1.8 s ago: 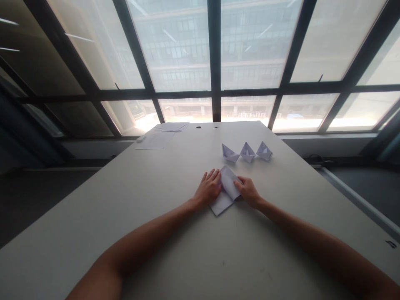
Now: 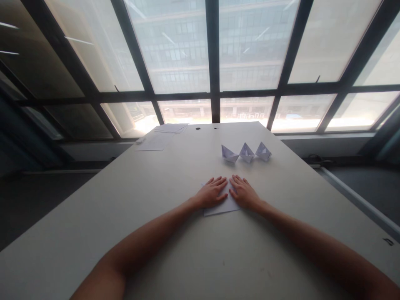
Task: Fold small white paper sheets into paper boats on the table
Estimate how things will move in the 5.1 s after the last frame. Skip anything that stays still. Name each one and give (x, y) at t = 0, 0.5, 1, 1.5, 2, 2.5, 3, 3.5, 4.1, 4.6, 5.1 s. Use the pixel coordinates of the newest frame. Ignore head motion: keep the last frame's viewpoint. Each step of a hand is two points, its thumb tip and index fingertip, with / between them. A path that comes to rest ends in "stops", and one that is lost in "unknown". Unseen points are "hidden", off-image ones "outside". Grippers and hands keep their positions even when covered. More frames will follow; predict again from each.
right hand: (230, 190)/(229, 179) (230, 191)/(228, 179) (231, 189)/(230, 178) (234, 187)/(235, 177) (232, 189)/(231, 180) (233, 186)/(232, 179) (238, 183)/(234, 174) (235, 184)/(236, 166) (231, 188)/(222, 185) (226, 197)/(220, 184) unknown

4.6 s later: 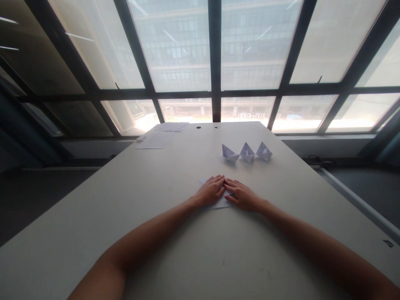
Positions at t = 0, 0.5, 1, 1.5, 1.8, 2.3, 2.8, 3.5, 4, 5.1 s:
left hand: (225, 189)/(227, 179) (224, 188)/(227, 178) (229, 193)/(227, 178) (228, 191)/(227, 178) (227, 190)/(226, 178) (226, 191)/(226, 179) (228, 192)/(228, 179) (228, 196)/(235, 187) (229, 196)/(233, 183) (229, 196)/(233, 183)

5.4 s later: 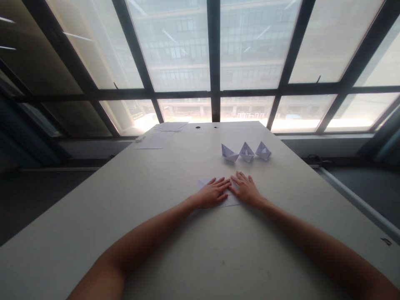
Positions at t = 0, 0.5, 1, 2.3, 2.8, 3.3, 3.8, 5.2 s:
left hand: (228, 196)/(233, 184) (229, 197)/(234, 185) (224, 187)/(226, 177) (226, 190)/(228, 179) (227, 190)/(226, 177) (220, 183)/(221, 176) (214, 178)/(213, 167) (223, 192)/(232, 186)
right hand: (229, 186)/(231, 177) (234, 183)/(232, 176) (226, 193)/(226, 180) (226, 190)/(220, 184) (224, 195)/(219, 183) (224, 194)/(220, 184) (227, 190)/(224, 182) (231, 190)/(226, 180)

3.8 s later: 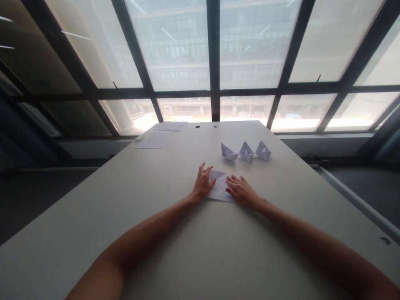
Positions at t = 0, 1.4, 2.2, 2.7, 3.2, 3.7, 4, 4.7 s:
left hand: (214, 178)/(213, 167) (222, 191)/(232, 185) (225, 190)/(229, 189) (223, 190)/(229, 188) (224, 189)/(226, 180) (226, 191)/(227, 179) (226, 191)/(231, 181) (227, 191)/(225, 177)
right hand: (227, 189)/(224, 181) (230, 190)/(226, 179) (234, 187)/(230, 176) (232, 187)/(227, 179) (231, 186)/(226, 186) (228, 189)/(226, 177) stops

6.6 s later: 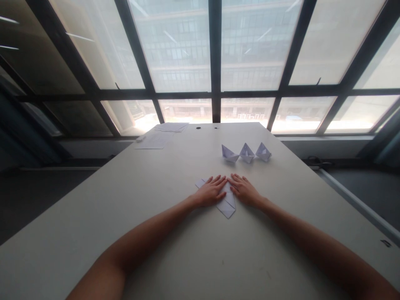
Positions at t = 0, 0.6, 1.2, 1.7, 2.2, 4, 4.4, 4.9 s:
left hand: (227, 194)/(229, 180) (227, 193)/(228, 179) (227, 192)/(231, 181) (224, 190)/(227, 179) (226, 207)/(230, 183) (222, 189)/(224, 188) (218, 186)/(226, 181) (229, 196)/(233, 185)
right hand: (231, 187)/(227, 177) (231, 188)/(228, 178) (229, 195)/(224, 180) (231, 190)/(223, 186) (233, 188)/(225, 185) (232, 187)/(229, 189) (233, 184)/(231, 186) (231, 188)/(225, 179)

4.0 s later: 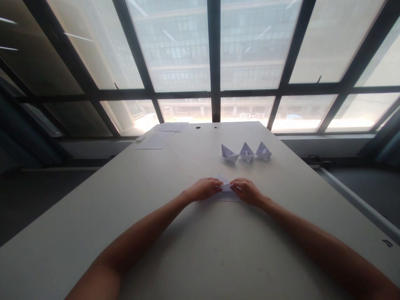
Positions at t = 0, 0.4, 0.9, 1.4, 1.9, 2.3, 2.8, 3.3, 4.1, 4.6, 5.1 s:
left hand: (222, 189)/(224, 188) (217, 186)/(226, 181) (228, 196)/(233, 185) (230, 201)/(234, 182) (230, 200)/(233, 183) (229, 198)/(233, 184) (227, 196)/(233, 185) (226, 195)/(234, 187) (224, 190)/(231, 180) (226, 194)/(228, 179) (225, 192)/(230, 183)
right hand: (232, 187)/(229, 189) (233, 184)/(231, 186) (231, 188)/(225, 179) (225, 193)/(225, 177) (226, 190)/(231, 176) (227, 189)/(230, 176) (237, 188)/(230, 177) (237, 189)/(227, 177) (233, 189)/(226, 178) (235, 186)/(230, 177) (240, 184)/(233, 172)

